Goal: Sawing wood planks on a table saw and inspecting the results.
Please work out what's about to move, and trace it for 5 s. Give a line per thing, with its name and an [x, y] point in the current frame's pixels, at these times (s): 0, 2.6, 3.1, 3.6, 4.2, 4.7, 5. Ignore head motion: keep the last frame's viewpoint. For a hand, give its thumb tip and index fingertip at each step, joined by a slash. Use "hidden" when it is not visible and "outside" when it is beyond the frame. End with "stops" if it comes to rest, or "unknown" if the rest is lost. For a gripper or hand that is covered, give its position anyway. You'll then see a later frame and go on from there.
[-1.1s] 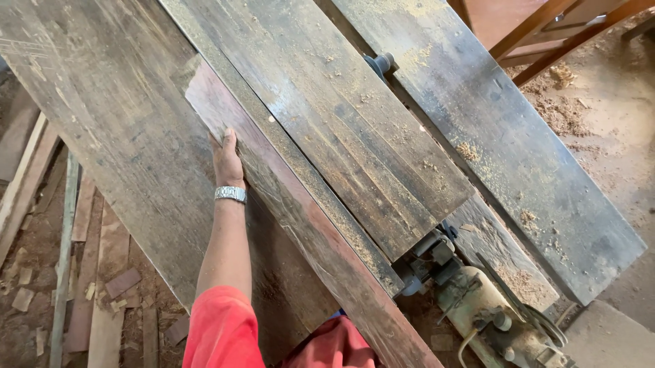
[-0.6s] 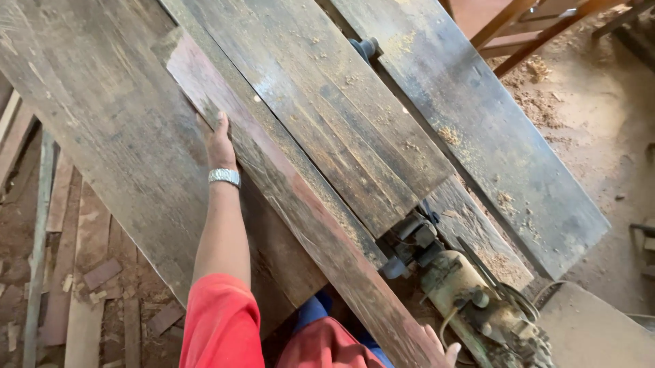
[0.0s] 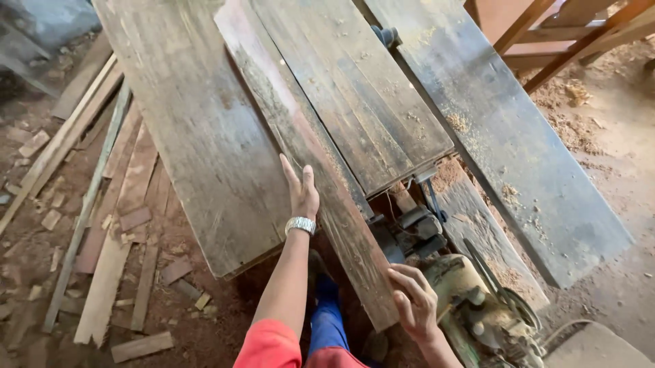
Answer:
long reddish-brown wooden plank: [310, 164] [276, 112] [287, 139] [296, 159] [312, 191] [314, 178] [311, 175]
left hand: [308, 162]/[280, 149] [241, 64]/[247, 63] [226, 67]/[228, 72] [249, 80]/[236, 82] [244, 88]/[242, 91] [267, 152]/[271, 152] [245, 111]/[251, 85]

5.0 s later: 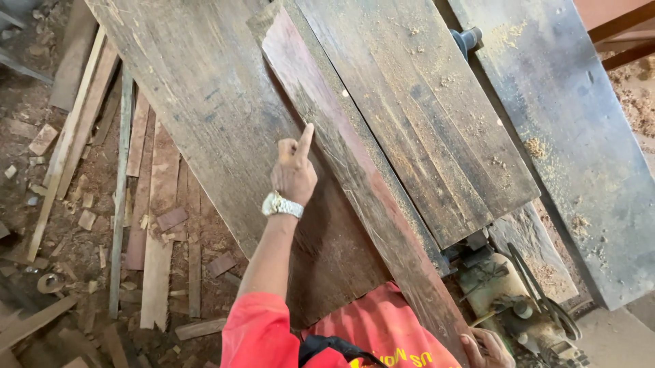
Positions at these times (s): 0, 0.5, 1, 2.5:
long reddish-brown wooden plank: [361, 189] [362, 193] [361, 196] [348, 147]
left hand: [301, 153]/[307, 125] [279, 139]/[308, 115] [300, 138]/[315, 124] [356, 120]/[301, 122]
right hand: [463, 334]/[471, 330] [468, 337]/[475, 333] [470, 340]/[478, 334] [320, 98]/[325, 52]

